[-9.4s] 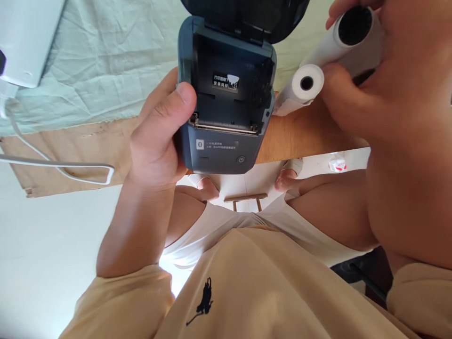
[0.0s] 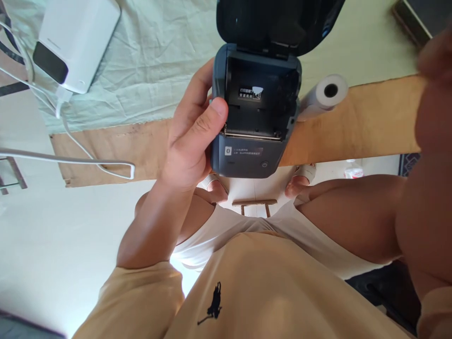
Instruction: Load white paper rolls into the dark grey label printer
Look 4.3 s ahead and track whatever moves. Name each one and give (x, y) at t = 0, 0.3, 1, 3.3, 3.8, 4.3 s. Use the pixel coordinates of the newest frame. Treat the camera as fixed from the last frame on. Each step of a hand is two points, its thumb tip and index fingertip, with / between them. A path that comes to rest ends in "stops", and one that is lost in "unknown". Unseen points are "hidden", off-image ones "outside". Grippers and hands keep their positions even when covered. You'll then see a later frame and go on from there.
dark grey label printer: (253, 111) (258, 108) (257, 109) (254, 106) (261, 114) (266, 116)
white paper roll with small core: (323, 97) (323, 97) (323, 97) (249, 120) (264, 130) (258, 164)
left hand: (228, 103)/(252, 69) (220, 90)/(255, 62) (197, 94)/(251, 70) (233, 78)/(248, 53) (245, 150)/(248, 53) (246, 128)/(262, 80)

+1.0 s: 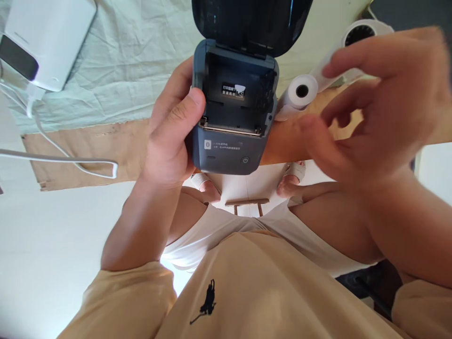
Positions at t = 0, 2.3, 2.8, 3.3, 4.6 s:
dark grey label printer: (233, 108) (229, 105) (236, 113) (240, 115) (231, 104)
white paper roll with small core: (297, 96) (224, 118) (238, 128) (235, 161) (235, 139)
left hand: (168, 92)/(225, 70) (199, 77)/(223, 54) (222, 148)/(219, 53) (215, 126)/(234, 80) (142, 35)/(231, 78)
right hand: (307, 121)/(324, 64) (233, 161)/(238, 151) unknown

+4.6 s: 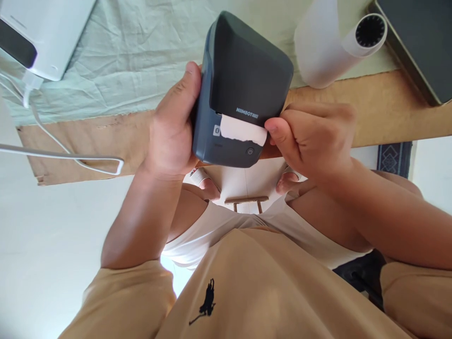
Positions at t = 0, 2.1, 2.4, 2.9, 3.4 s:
dark grey label printer: (240, 94) (239, 108) (240, 103) (243, 101) (235, 104)
left hand: (156, 16)/(240, 67) (215, 85)/(233, 94) (214, 75)/(230, 92) (210, 71)/(236, 88) (201, 76)/(222, 94)

